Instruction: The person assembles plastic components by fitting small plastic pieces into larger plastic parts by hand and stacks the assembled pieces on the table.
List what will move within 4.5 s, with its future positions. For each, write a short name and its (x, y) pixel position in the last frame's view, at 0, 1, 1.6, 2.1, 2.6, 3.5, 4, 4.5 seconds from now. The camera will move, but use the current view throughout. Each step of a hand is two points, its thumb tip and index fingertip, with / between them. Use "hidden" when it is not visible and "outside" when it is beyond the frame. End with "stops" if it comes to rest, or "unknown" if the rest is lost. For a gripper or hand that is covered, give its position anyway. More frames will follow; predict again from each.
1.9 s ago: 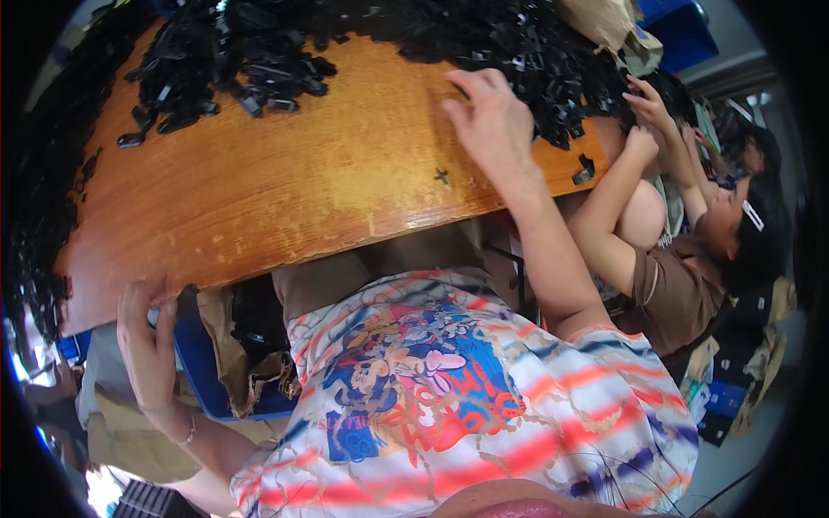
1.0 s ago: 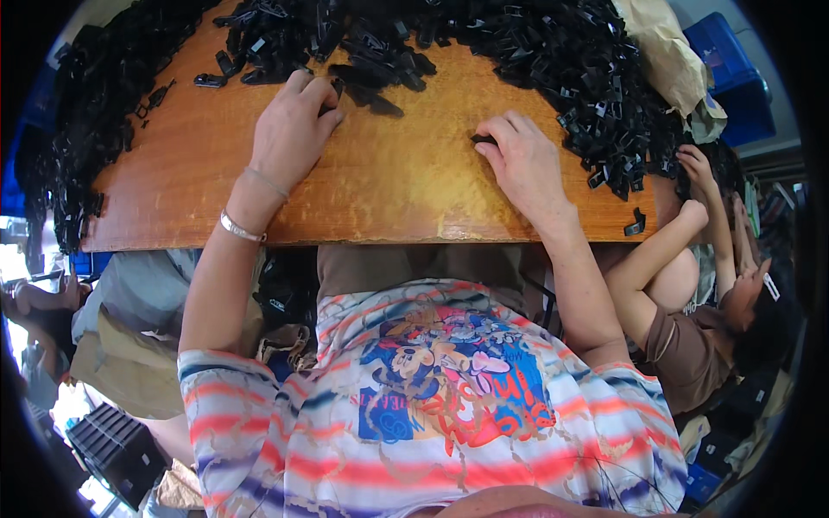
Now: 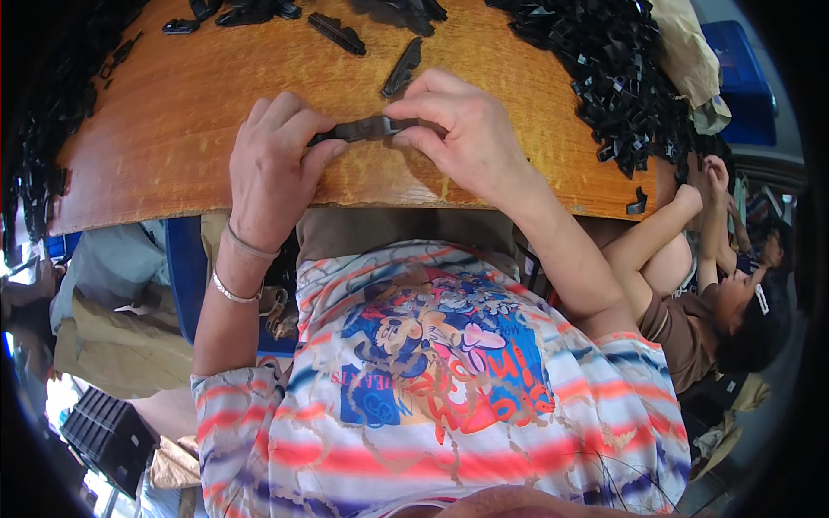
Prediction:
long black plastic clip body: (345, 132) (288, 173) hidden hidden hidden hidden hidden hidden
small black plastic insert: (404, 124) (306, 169) hidden hidden hidden hidden hidden hidden
long black plastic clip body: (402, 67) (402, 67) (402, 67) (379, 82) (355, 98) (378, 116) (366, 121) (377, 121)
small black plastic insert: hidden hidden hidden hidden hidden (486, 86) (476, 109) (448, 120)
left hand: (331, 144)/(323, 127) (260, 190)/(253, 179) (239, 172)/(242, 161) (411, 84)/(420, 55) (348, 111)/(360, 85) (361, 127)/(370, 103) (351, 126)/(348, 98) (332, 137)/(384, 107)
right hand: (399, 132)/(394, 111) (413, 136)/(413, 119) (607, 111)/(629, 106) (542, 81)/(564, 65) (529, 137)/(548, 113) (475, 93)/(481, 79) (477, 124)/(476, 101) (448, 135)/(447, 113)

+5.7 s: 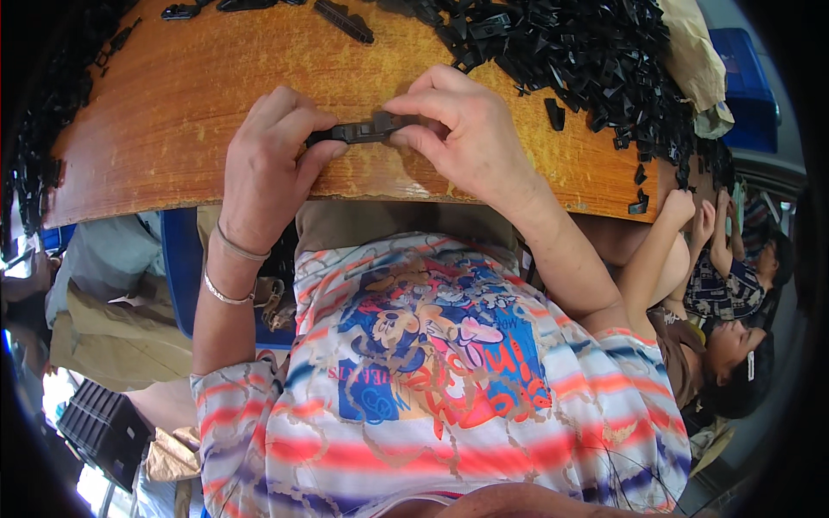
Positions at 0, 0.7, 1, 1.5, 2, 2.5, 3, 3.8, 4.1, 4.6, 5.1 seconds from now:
long black plastic clip body: (345, 133) (269, 188) hidden hidden hidden hidden hidden hidden hidden hidden hidden
small black plastic insert: (399, 123) (296, 184) hidden hidden hidden hidden hidden hidden hidden hidden hidden
long black plastic clip body: (343, 21) (343, 21) (343, 21) (335, 39) (355, 92) (351, 91) (332, 91) hidden hidden hidden hidden
small black plastic insert: hidden hidden hidden hidden (449, 99) (399, 127) (390, 78) hidden hidden hidden hidden
long black plastic clip body: hidden hidden hidden hidden hidden hidden hidden hidden hidden (373, 11) (340, 104)
small black plastic insert: hidden hidden hidden hidden hidden hidden hidden (470, 71) (465, 80) (454, 111) (403, 91)
left hand: (330, 146)/(324, 125) (254, 200)/(248, 178) (255, 102)/(266, 74) (360, 43)/(331, 28) (336, 105)/(344, 78) (347, 130)/(345, 101) (321, 103)/(315, 84) (220, 161)/(218, 139) (355, 18)/outside (367, 26)/outside (329, 107)/(316, 91)
right hand: (402, 136)/(392, 110) (393, 144)/(377, 114) (468, 79)/(453, 60) (468, 85)/(458, 77) (435, 113)/(440, 95) (396, 138)/(380, 96) (386, 93)/(382, 72) (457, 85)/(461, 63) (460, 90)/(456, 63) (449, 121)/(448, 98) (407, 114)/(404, 84)

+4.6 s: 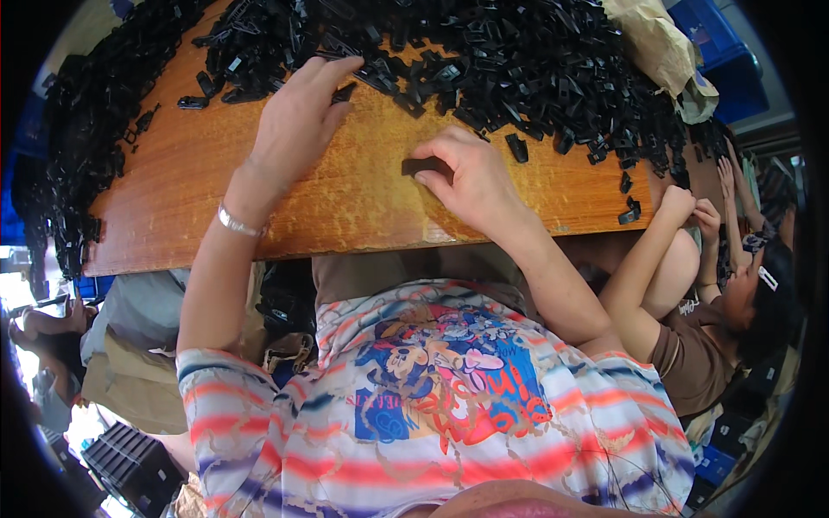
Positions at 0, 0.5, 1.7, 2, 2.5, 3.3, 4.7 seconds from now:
long black plastic clip body: (342, 93) (329, 176) hidden hidden hidden hidden hidden
small black plastic insert: (424, 166) (378, 157) hidden hidden hidden hidden hidden
long black plastic clip body: hidden hidden hidden hidden (378, 101) (365, 155) hidden
small black plastic insert: hidden hidden hidden (410, 123) (404, 152) (407, 167) hidden
left hand: (341, 107)/(353, 74) (322, 179)/(309, 167) (214, 282)/(209, 266) (314, 133)/(320, 111) (362, 128)/(360, 116) (347, 159)/(353, 139) (270, 171)/(268, 148)
right hand: (421, 176)/(417, 156) (384, 176)/(378, 151) (409, 129)/(408, 106) (415, 130)/(422, 120) (401, 164)/(397, 142) (417, 179)/(409, 162) (396, 112)/(414, 96)

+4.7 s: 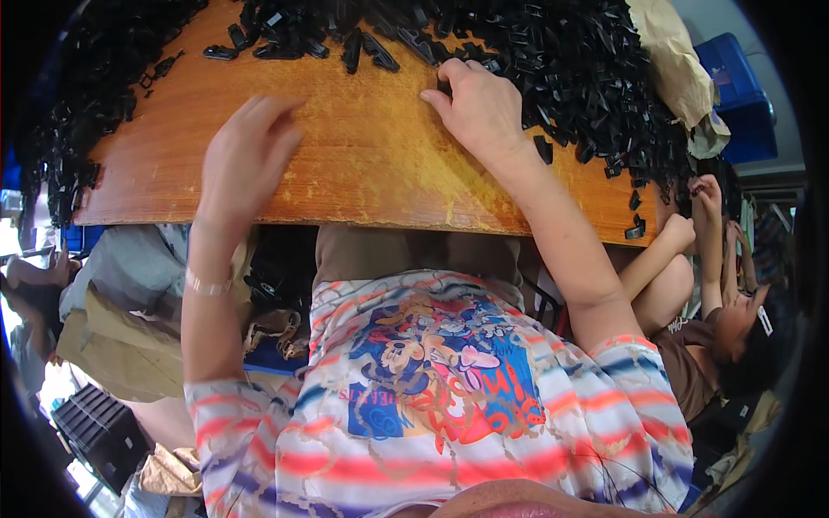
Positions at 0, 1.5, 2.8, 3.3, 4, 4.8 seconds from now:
long black plastic clip body: (352, 51) (335, 145) hidden hidden hidden hidden
small black plastic insert: (442, 78) (386, 132) hidden hidden hidden hidden
long black plastic clip body: (380, 53) (380, 53) (380, 53) (382, 65) (377, 135) (366, 140)
small black plastic insert: hidden hidden (466, 85) (467, 79) (446, 156) (409, 133)
left hand: (295, 131)/(296, 107) (325, 158)/(320, 139) (342, 83)/(350, 65) (375, 75)/(385, 58) (364, 145)/(367, 121) (350, 153)/(348, 138)
right hand: (428, 94)/(448, 83) (381, 145)/(378, 120) (461, 97)/(469, 74) (443, 91)/(469, 73) (431, 174)/(442, 144) (398, 149)/(406, 128)

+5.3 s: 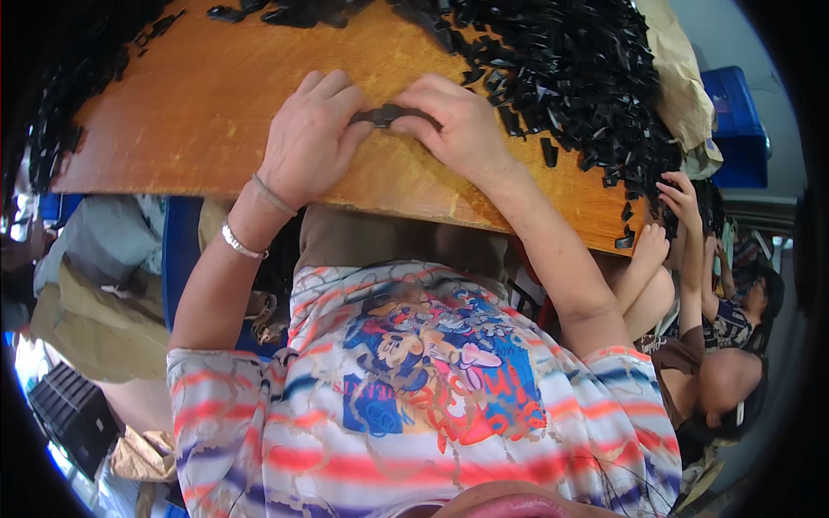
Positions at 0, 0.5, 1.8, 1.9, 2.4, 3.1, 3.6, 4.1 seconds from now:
long black plastic clip body: (372, 117) (227, 217) hidden hidden hidden hidden hidden hidden
long black plastic clip body: hidden hidden (449, 30) (452, 28) (407, 61) (376, 110) (274, 172) hidden
small black plastic insert: hidden hidden (459, 100) (462, 94) (430, 125) (424, 114) (296, 174) hidden
left hand: (361, 126)/(362, 112) (238, 234)/(229, 228) (433, 47)/(433, 33) (454, 40)/(447, 25) (396, 78)/(389, 63) (368, 115)/(367, 98) (249, 163)/(254, 143) (425, 36)/(439, 22)
right hand: (395, 131)/(398, 108) (403, 130)/(406, 112) (464, 107)/(462, 93) (463, 108)/(462, 94) (437, 141)/(430, 116) (409, 121)/(414, 107) (450, 94)/(452, 76) (451, 113)/(446, 94)

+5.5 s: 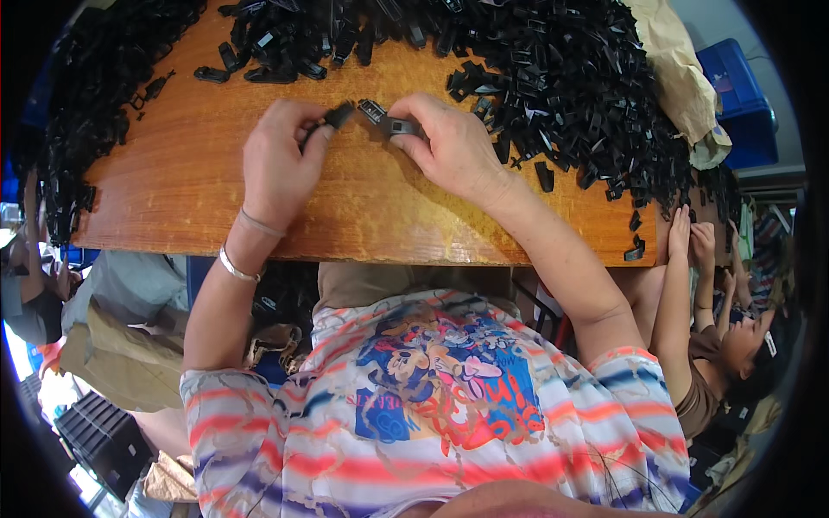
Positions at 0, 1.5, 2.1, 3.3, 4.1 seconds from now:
long black plastic clip body: (334, 118) (365, 201) stops
small black plastic insert: (403, 127) (392, 199) stops
long black plastic clip body: (373, 114) (386, 107) (386, 133) (369, 140) (361, 164)
small black plastic insert: hidden (454, 84) (432, 107) (404, 134) (388, 170)
left hand: (328, 133)/(324, 116) (385, 117)/(364, 107) (371, 141)/(372, 125) (359, 154)/(357, 137) (346, 60)/(343, 45)
right hand: (399, 138)/(399, 114) (465, 89)/(450, 77) (420, 119)/(437, 107) (395, 146)/(395, 126) (461, 94)/(461, 81)

